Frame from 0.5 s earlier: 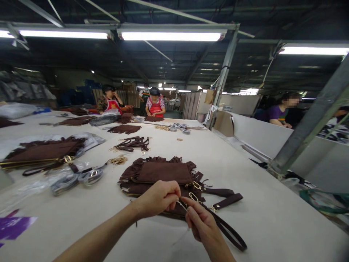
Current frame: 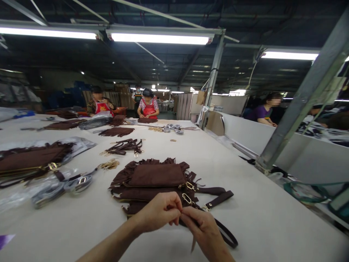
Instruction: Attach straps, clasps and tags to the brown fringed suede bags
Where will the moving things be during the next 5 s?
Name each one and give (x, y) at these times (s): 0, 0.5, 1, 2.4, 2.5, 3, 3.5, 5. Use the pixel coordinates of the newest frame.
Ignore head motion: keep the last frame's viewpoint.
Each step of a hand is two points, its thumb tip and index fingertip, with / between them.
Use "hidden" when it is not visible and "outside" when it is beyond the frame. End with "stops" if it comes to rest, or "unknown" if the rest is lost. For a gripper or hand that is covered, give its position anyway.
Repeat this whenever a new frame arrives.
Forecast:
brown fringed suede bag with wrist strap: (158, 175) (158, 175) (157, 177) (145, 188) (144, 188) stops
kraft paper hang tag with string: (194, 243) (204, 211) hidden hidden hidden hidden hidden hidden
left hand: (176, 216)/(181, 213) (175, 200)/(179, 200) (179, 208)/(182, 210) (136, 214)/(135, 226) (135, 218)/(134, 228) (134, 220)/(135, 228) (134, 220)/(135, 228) (131, 225)/(132, 228)
right hand: (180, 215)/(176, 223) (197, 188)/(197, 195) (191, 189)/(192, 194) (151, 218)/(153, 224) (149, 213)/(153, 218) (144, 206)/(150, 215) (142, 213)/(146, 222) (140, 222)/(135, 225)

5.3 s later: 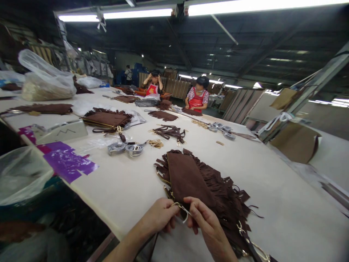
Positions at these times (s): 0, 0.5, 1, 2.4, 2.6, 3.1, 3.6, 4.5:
kraft paper hang tag with string: hidden hidden hidden (179, 233) (181, 231) (180, 226) (180, 219) (173, 217)
left hand: (179, 208)/(178, 219) (182, 206)/(182, 211) (185, 208)/(183, 212) (163, 224)/(167, 229) (162, 226)/(166, 231) (164, 226)/(165, 229) (163, 225)/(166, 227) (161, 217)/(164, 215)
right hand: (192, 205)/(185, 205) (187, 202)/(185, 206) (189, 213)/(187, 216) (183, 222)/(179, 216) (184, 219)/(179, 211) (186, 219)/(181, 212) (187, 225)/(181, 212) (189, 223)/(179, 217)

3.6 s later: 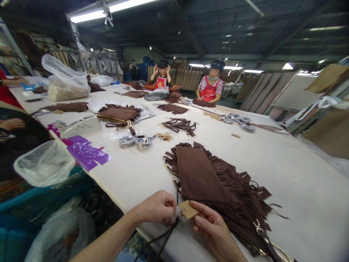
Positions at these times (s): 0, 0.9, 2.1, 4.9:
brown fringed suede bag with wrist strap: (198, 175) (198, 176) (198, 175) (231, 164)
kraft paper hang tag with string: (189, 210) (181, 207) (174, 203) hidden
left hand: (171, 214)/(174, 216) (169, 206)/(172, 205) (176, 224)/(179, 233) (162, 142)/(160, 141)
right hand: (195, 217)/(190, 203) (198, 214)/(187, 207) (181, 210)/(179, 217) unknown

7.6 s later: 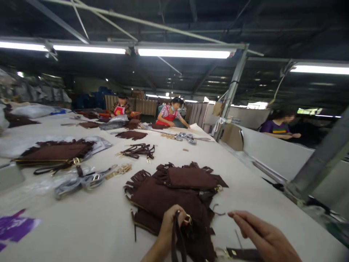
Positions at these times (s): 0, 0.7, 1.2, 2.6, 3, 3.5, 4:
brown fringed suede bag with wrist strap: (166, 200) (167, 202) (167, 201) (168, 208) (170, 208) (167, 204) (168, 204)
left hand: (187, 215)/(186, 223) (184, 212)/(186, 221) (184, 211)/(187, 220) (200, 245)/(200, 244) (200, 258)/(205, 259) (185, 233)/(192, 232) (180, 220)/(184, 226)

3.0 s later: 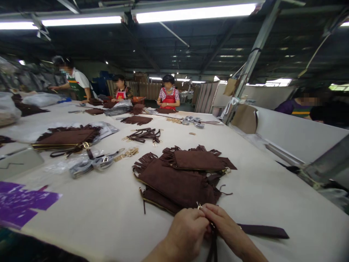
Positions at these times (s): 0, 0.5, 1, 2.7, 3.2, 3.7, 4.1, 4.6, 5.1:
brown fringed suede bag with wrist strap: (176, 185) (174, 181) (176, 180) (169, 175) (168, 176) (170, 176) (167, 176) (168, 176) (176, 184)
kraft paper hang tag with string: hidden hidden hidden hidden hidden hidden (195, 188) (191, 200) (166, 195)
left hand: (205, 227)/(210, 228) (191, 206)/(198, 206) (186, 195)/(190, 200) (195, 194)/(195, 200) (193, 194)/(193, 198) (186, 185)/(184, 186) (185, 185)/(181, 186) (189, 198)/(192, 193) (164, 192)/(162, 186)
right hand: (199, 206)/(202, 218) (200, 205)/(203, 218) (203, 205)/(203, 217) (195, 189)/(196, 196) (196, 188)/(197, 195) (204, 196)/(202, 198) (200, 187)/(200, 190) (198, 193)/(195, 192) (203, 221)/(198, 204)

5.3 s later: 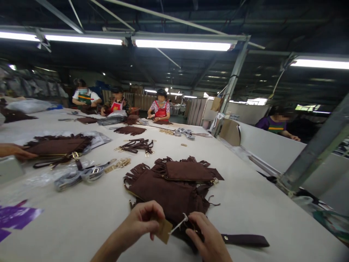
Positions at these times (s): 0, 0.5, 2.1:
brown fringed suede bag with wrist strap: (166, 194) (163, 194) (195, 164)
kraft paper hang tag with string: (163, 231) (175, 248) hidden
left hand: (162, 227)/(162, 217) (170, 245)/(175, 236) (186, 169)/(188, 168)
right hand: (189, 230)/(186, 221) (177, 231)/(168, 219) unknown

